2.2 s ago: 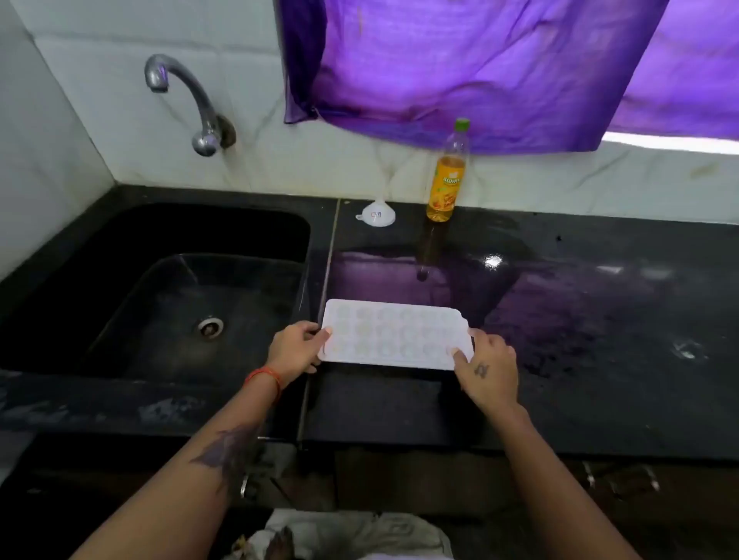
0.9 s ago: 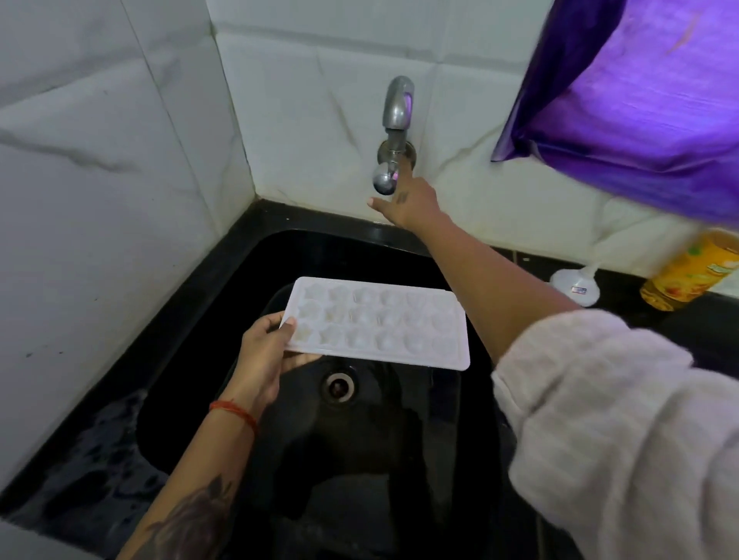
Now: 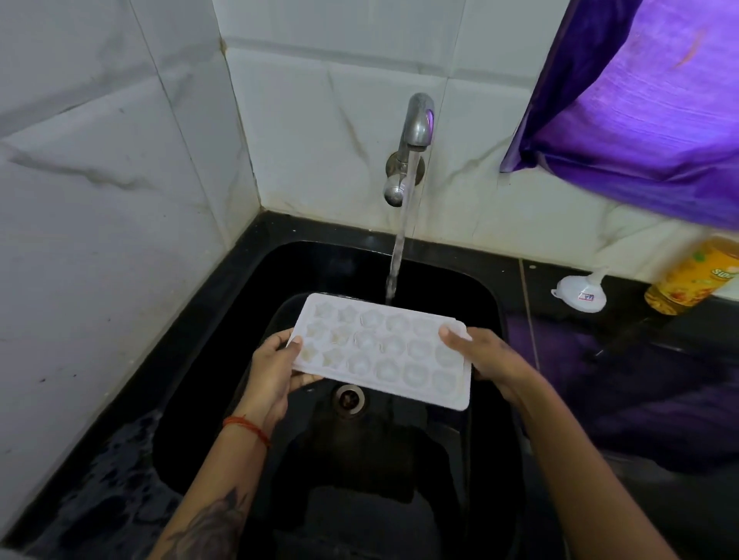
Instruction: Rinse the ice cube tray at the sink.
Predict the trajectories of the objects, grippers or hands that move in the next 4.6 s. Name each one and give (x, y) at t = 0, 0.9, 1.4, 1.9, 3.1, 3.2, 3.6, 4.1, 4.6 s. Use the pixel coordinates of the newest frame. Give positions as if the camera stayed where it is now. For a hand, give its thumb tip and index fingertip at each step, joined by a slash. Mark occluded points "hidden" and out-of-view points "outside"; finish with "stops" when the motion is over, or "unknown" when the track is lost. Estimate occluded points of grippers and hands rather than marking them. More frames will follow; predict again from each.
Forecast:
white ice cube tray: (380, 350) (417, 337) (364, 323) (426, 310) (427, 325) (430, 324) (365, 322) (368, 328) (371, 338)
left hand: (299, 336)/(306, 331) (346, 334)/(348, 307) (309, 360)/(319, 345) (362, 314)/(371, 307) (358, 332)/(358, 310) (361, 333)/(358, 310) (295, 334)/(303, 324) (299, 329)/(303, 321) (302, 337)/(307, 330)
right hand: (440, 329)/(434, 343) (489, 350)/(483, 333) (403, 292)/(414, 265) (488, 313)/(491, 292) (492, 356)/(500, 325) (495, 355)/(505, 323) (423, 336)/(432, 306) (403, 218)/(407, 234) (392, 178)/(391, 185)

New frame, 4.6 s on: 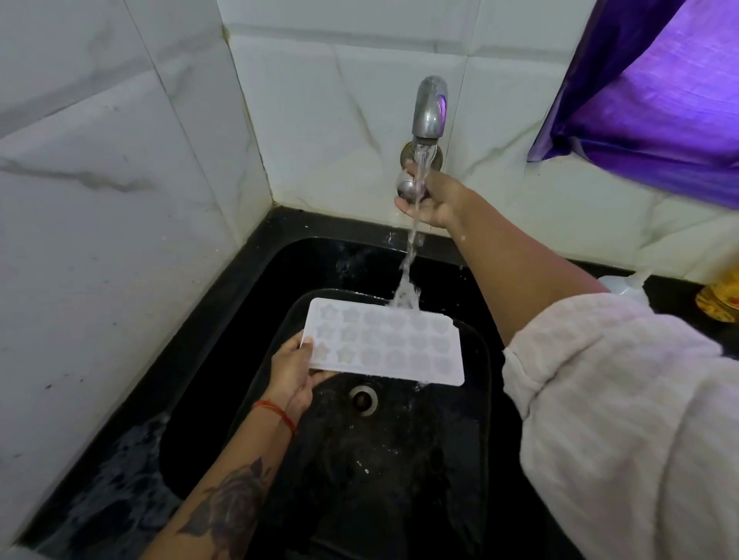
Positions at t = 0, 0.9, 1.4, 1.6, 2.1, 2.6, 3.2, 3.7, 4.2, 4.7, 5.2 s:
white ice cube tray: (382, 341) (391, 357) (391, 350) (418, 354) (414, 358) (406, 324) (413, 352) (420, 380) (427, 373) (558, 425) outside
left hand: (310, 339)/(317, 331) (315, 362)/(321, 353) (328, 391)/(334, 379) (334, 359)/(341, 342) (336, 401)/(331, 358) (343, 380)/(332, 338) (337, 387)/(310, 324) (354, 414)/(318, 340) (359, 419)/(336, 338) (445, 411)/(409, 352) (638, 513)/(614, 471)
right hand: (405, 171)/(404, 178) (456, 368)/(453, 366) (445, 329)/(446, 319) (490, 368)/(486, 365) (481, 356)/(480, 332) (484, 322)/(474, 312) (527, 360)/(536, 378) (527, 392)/(527, 394) (550, 398)/(527, 380) (659, 459)/(677, 437) outside

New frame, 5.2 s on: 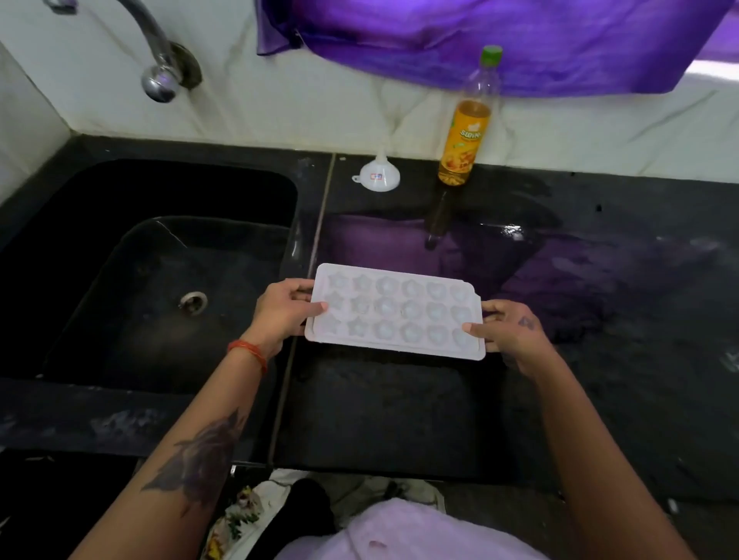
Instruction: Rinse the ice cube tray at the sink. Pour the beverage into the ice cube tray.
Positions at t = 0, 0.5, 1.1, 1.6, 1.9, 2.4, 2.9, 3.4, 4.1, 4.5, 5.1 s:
plastic bottle of orange drink: (469, 125) (469, 125) (472, 125) (487, 190) (489, 215) (489, 218) (503, 214) (499, 210) stops
green bottle cap: (491, 55) (491, 55) (491, 59) (519, 114) (521, 146) (520, 144) (546, 144) (541, 129) (542, 129) (542, 129) (579, 196)
left hand: (325, 307)/(320, 287) (390, 242)/(381, 222) (427, 253)/(412, 219) (443, 227)/(430, 192) (474, 235)/(469, 201) (537, 208)/(499, 151) (537, 208)/(536, 150) (526, 202)/(506, 155) (523, 200)/(503, 151) (523, 202)/(502, 154) (520, 207)/(497, 155)
right hand: (461, 328)/(467, 311) (470, 256)/(485, 251) (450, 130)/(485, 123) (462, 196)/(495, 184) (461, 229)/(494, 210) (501, 128)/(526, 142) (514, 136)/(525, 129) (510, 141)/(511, 129) (518, 144)/(498, 132) (517, 150)/(496, 117) (545, 217)/(556, 196)

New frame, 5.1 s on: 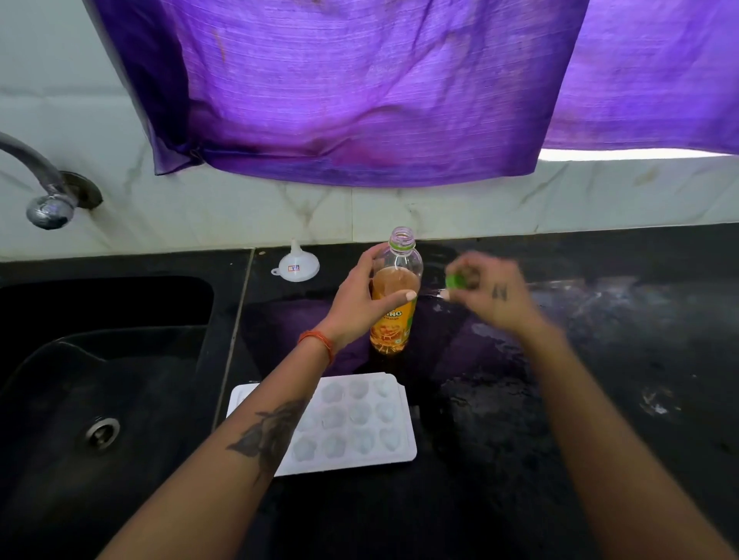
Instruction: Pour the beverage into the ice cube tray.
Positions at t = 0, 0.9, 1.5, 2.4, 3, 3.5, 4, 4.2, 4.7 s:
plastic bottle of orange drink: (395, 296) (391, 284) (391, 285) (394, 295) (392, 296) (399, 290) (355, 296) (332, 312) (341, 323)
green bottle cap: (457, 281) hidden hidden (426, 376) (426, 376) (426, 376) (426, 376) (426, 376) hidden
small white funnel: (298, 266) (298, 266) (303, 271) (303, 360) (255, 373) (241, 372) stops
left hand: (413, 293)/(387, 246) (294, 263)/(314, 221) (290, 266)/(289, 266) (237, 333)/(261, 350) (210, 379)/(216, 375) (197, 385)/(205, 378) (206, 390)/(211, 386) stops
right hand: (441, 298)/(447, 276) (363, 292)/(410, 240) (366, 294)/(411, 241) (328, 347)/(317, 338) (365, 319)/(411, 290) (366, 295)/(412, 265) (337, 324)/(351, 269) (327, 344)/(322, 289) (333, 339)/(309, 301)

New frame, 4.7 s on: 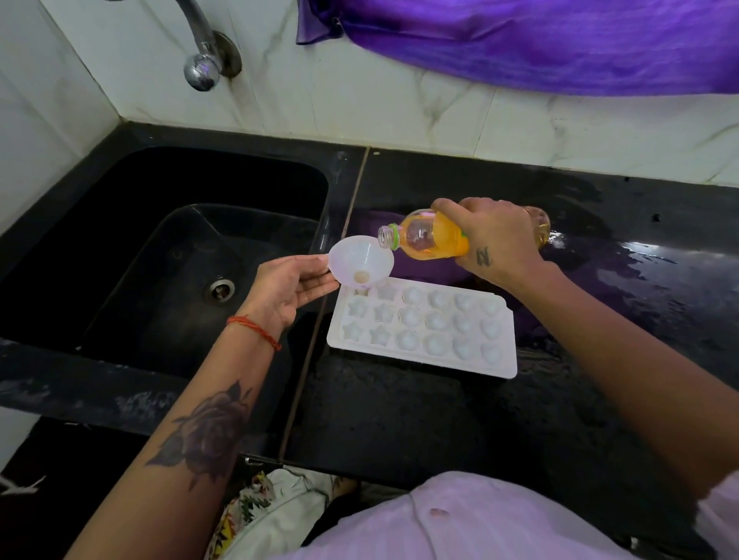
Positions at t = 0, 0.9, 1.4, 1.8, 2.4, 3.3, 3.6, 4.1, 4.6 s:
plastic bottle of orange drink: (462, 233) (457, 235) (474, 241) (493, 251) (495, 248) (523, 257) (529, 257) (520, 258) (554, 268)
small white funnel: (360, 262) (358, 260) (382, 258) (389, 265) (388, 264) (417, 265) (418, 267) (418, 263) (444, 269)
left hand: (326, 264)/(330, 261) (323, 262)/(328, 259) (345, 260)/(350, 258) (352, 266)/(357, 262) (352, 266)/(357, 261) (380, 268)/(386, 263) (384, 268)/(387, 264) (382, 264)/(387, 260) (406, 270)/(412, 265)
right hand: (453, 246)/(438, 202) (448, 249)/(430, 204) (466, 261)/(456, 208) (485, 265)/(468, 218) (483, 260)/(466, 212) (515, 270)/(500, 221) (512, 269)/(500, 220) (510, 276)/(502, 221) (550, 283)/(535, 229)

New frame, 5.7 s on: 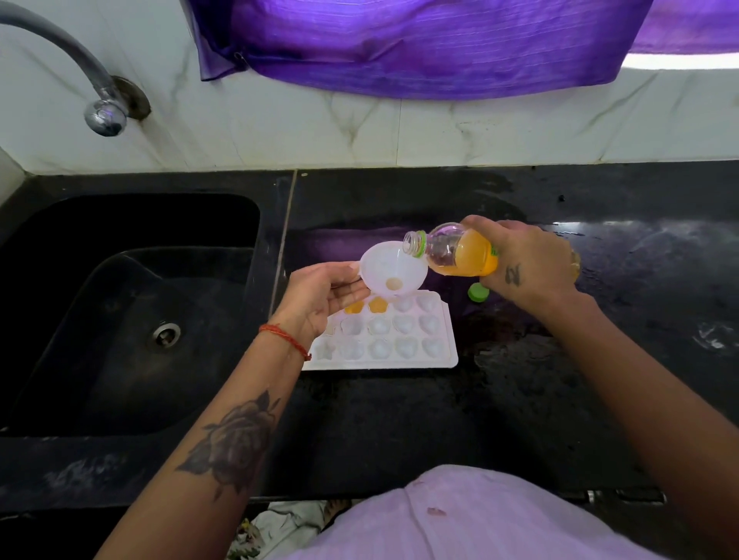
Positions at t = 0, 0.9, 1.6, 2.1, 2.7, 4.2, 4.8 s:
plastic bottle of orange drink: (487, 253) (515, 261) (525, 259) (545, 265) (527, 261) (394, 264) (395, 263)
small white funnel: (393, 269) (404, 276) (427, 271) (433, 276) (430, 273) (291, 303) (293, 302)
left hand: (355, 275)/(362, 270) (369, 279)/(376, 275) (391, 274)/(397, 270) (398, 275)/(403, 274) (395, 272)/(400, 270) (251, 314)/(258, 308) (254, 314)/(260, 307)
right hand: (480, 275)/(467, 220) (498, 273)/(482, 225) (515, 271)/(504, 223) (532, 271)/(511, 227) (512, 270)/(502, 224) (389, 272)/(358, 235) (388, 269)/(355, 233)

